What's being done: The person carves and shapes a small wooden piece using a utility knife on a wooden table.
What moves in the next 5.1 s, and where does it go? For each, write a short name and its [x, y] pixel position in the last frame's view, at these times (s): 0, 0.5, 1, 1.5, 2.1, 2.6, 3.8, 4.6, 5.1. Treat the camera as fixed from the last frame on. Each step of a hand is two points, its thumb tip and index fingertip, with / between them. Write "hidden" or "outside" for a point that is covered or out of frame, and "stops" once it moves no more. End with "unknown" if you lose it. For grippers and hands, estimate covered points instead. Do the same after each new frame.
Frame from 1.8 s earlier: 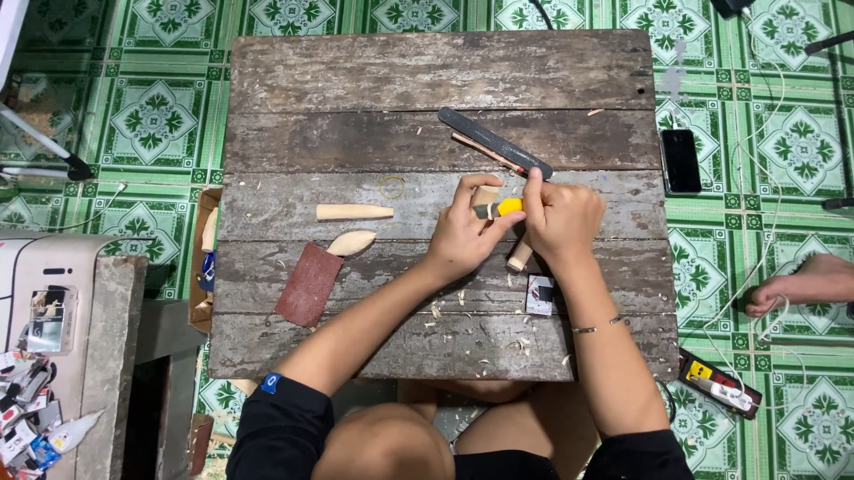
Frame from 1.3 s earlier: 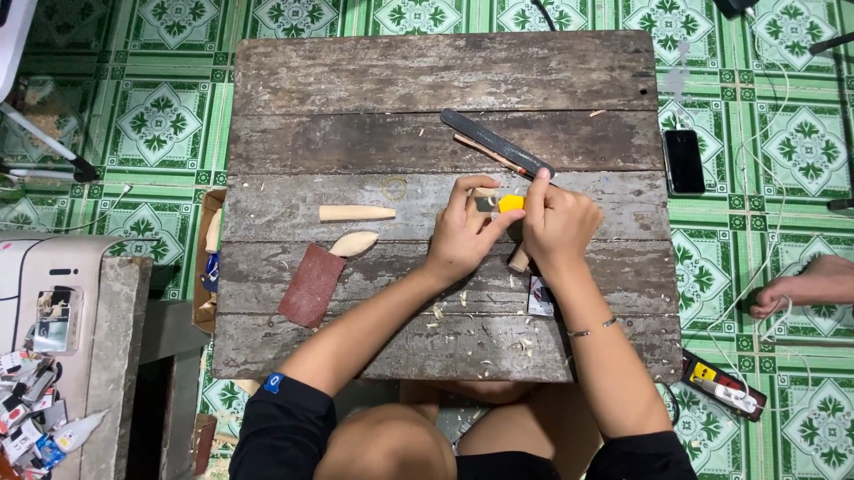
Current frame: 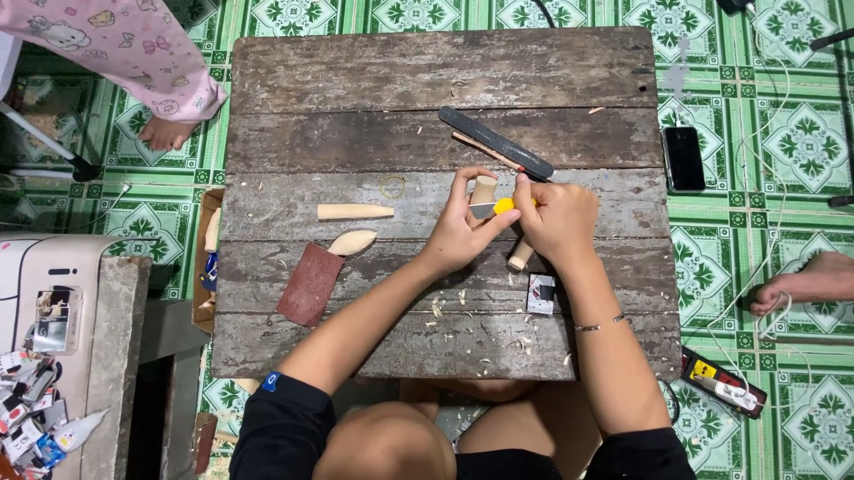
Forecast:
yellow utility knife: [506, 205] [511, 205] [511, 204] [520, 220] [513, 202] [511, 194] [522, 198] [509, 206] [513, 202]
thick whittled wooden piece: [483, 197] [485, 197] [480, 205] [484, 221] [483, 200] [476, 205] [475, 204] [489, 194] [490, 192]
left hand: [509, 214]/[491, 178] [515, 214]/[494, 182] [515, 217]/[487, 186] [524, 233]/[490, 194] [520, 214]/[488, 194] [519, 200]/[489, 213] [523, 216]/[490, 212] [511, 220]/[504, 169] [521, 214]/[508, 162]
right hand: [520, 179]/[538, 222] [540, 173]/[542, 221] [544, 171]/[539, 219] [559, 184]/[534, 220] [539, 169]/[544, 222] [530, 168]/[535, 229] [544, 166]/[550, 226] [525, 175]/[546, 220] [536, 168]/[547, 218]

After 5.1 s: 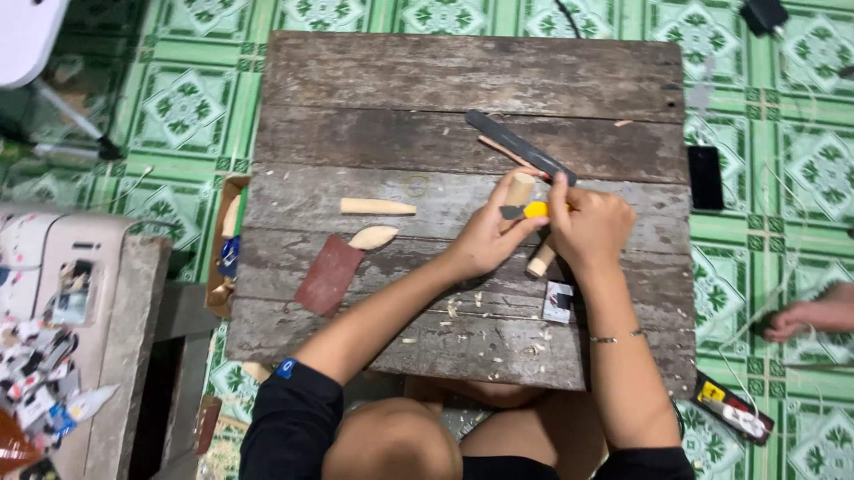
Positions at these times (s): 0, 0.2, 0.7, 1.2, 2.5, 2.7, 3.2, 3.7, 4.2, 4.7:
yellow utility knife: [538, 209] [538, 207] [536, 197] [537, 188] [531, 207] [532, 204] [532, 207] [536, 203] [535, 202] [548, 197]
thick whittled wooden piece: [518, 197] [515, 195] [499, 196] [485, 197] [508, 194] [507, 195] [505, 198] [509, 195] [508, 192] [498, 199]
left hand: [548, 221]/[537, 169] [543, 221]/[531, 172] [524, 214]/[510, 172] [519, 209]/[497, 174] [536, 221]/[525, 168] [542, 217]/[531, 175] [530, 216]/[523, 176] [533, 215]/[519, 183] [533, 215]/[516, 183] [540, 222]/[512, 173]
right hand: [564, 177]/[572, 227] [567, 175]/[572, 227] [560, 167]/[562, 208] [561, 165]/[561, 209] [562, 177]/[565, 231] [562, 179]/[563, 227] [557, 182]/[564, 229] [572, 176]/[563, 226] [572, 176]/[561, 226] [580, 170]/[571, 229]

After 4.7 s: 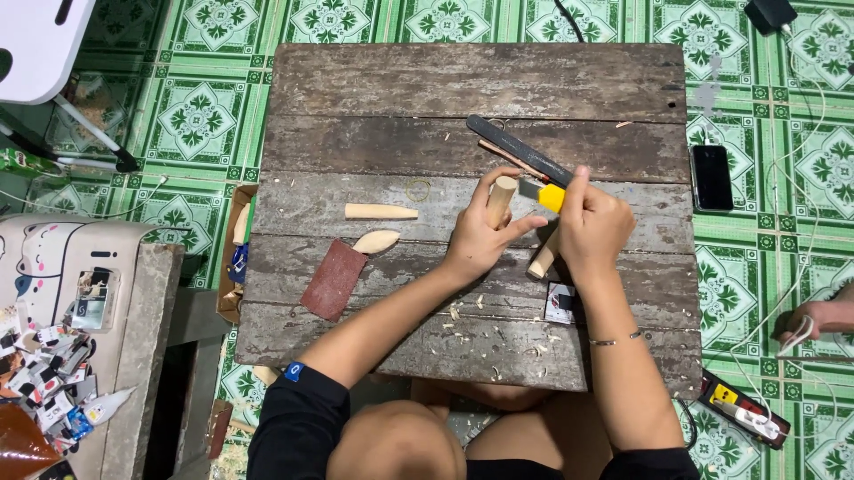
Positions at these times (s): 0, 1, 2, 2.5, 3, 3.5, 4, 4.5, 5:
yellow utility knife: [551, 197] [537, 206] [529, 206] [531, 216] [534, 211] [537, 206] [552, 193] [538, 206] [536, 208]
left hand: [543, 222]/[514, 174] [546, 217]/[527, 188] [546, 217]/[515, 183] [536, 226]/[528, 197] [542, 226]/[527, 193] [543, 222]/[522, 189] [541, 212]/[523, 200] [549, 222]/[532, 186] [545, 221]/[527, 198]
right hand: [582, 170]/[575, 229] [572, 177]/[569, 226] [550, 178]/[560, 229] [554, 188]/[569, 233] [563, 185]/[571, 228] [571, 182]/[569, 222] [582, 181]/[566, 218] [555, 186]/[562, 223] [556, 185]/[565, 227]

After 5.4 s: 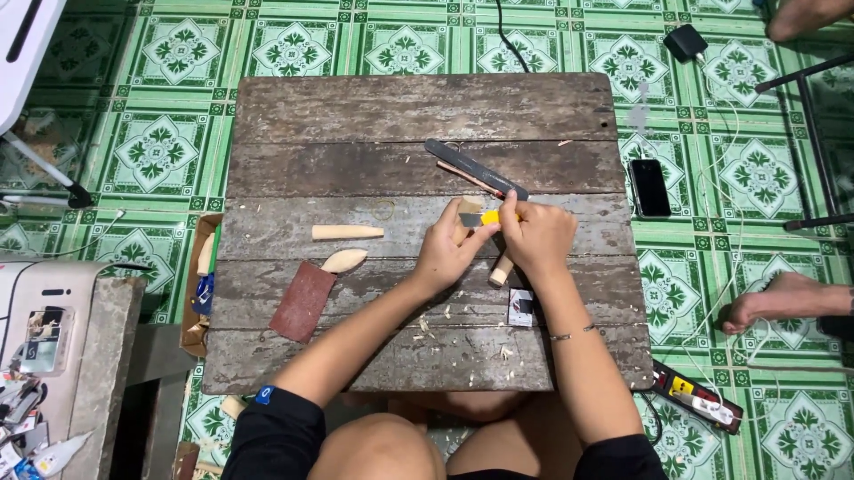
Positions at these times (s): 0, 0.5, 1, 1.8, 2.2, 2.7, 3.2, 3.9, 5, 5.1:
yellow utility knife: [491, 217] [509, 207] [489, 223] [491, 222] [490, 220] [491, 211] [486, 230] [488, 229] [489, 225] [491, 222]
left hand: [494, 231]/[477, 211] [495, 220]/[472, 213] [498, 231]/[484, 219] [502, 234]/[488, 215] [503, 228]/[488, 217] [494, 221]/[479, 224] [491, 235]/[479, 204] [491, 237]/[478, 191] [500, 230]/[485, 197] [499, 233]/[481, 200]
right hand: [509, 196]/[520, 234] [527, 186]/[529, 230] [503, 200]/[516, 238] [510, 197]/[521, 242] [512, 195]/[517, 238] [507, 191]/[512, 241] [495, 204]/[518, 243] [504, 205]/[518, 241] [512, 203]/[521, 241] [516, 201]/[519, 239]

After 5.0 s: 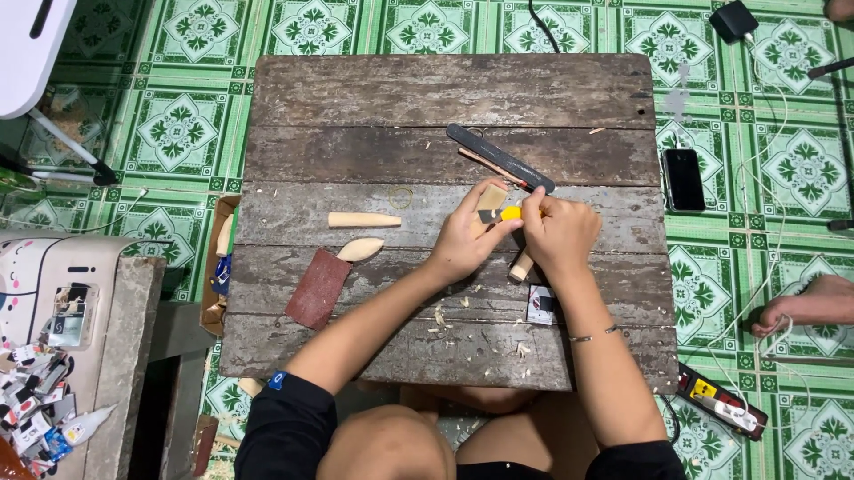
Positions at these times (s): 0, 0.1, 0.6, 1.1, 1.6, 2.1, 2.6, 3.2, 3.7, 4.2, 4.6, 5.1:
left hand: [523, 220]/[509, 183] [522, 222]/[505, 187] [519, 217]/[495, 189] [524, 230]/[500, 174] [520, 232]/[504, 163] [522, 230]/[509, 167] [522, 226]/[507, 167] [526, 235]/[502, 170] stops

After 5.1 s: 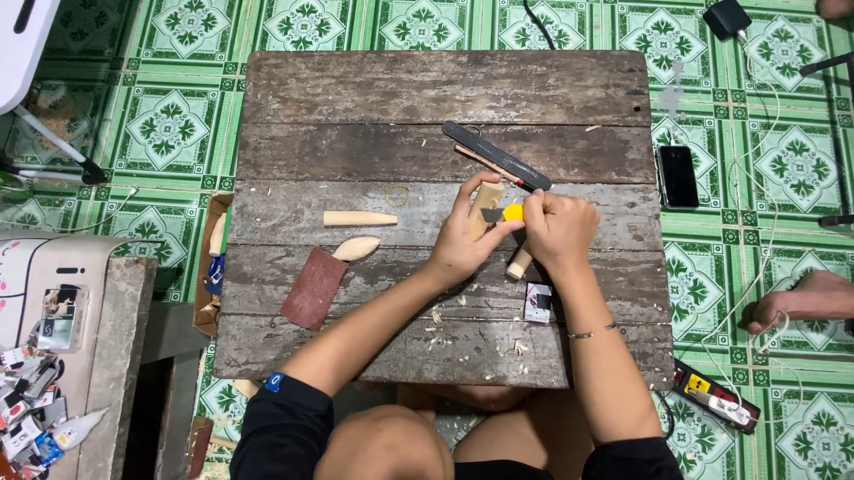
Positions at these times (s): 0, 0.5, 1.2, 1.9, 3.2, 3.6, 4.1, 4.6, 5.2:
left hand: [522, 226]/[497, 172] [521, 228]/[499, 181] [523, 226]/[504, 202] [519, 222]/[497, 209] [521, 220]/[505, 202] stops

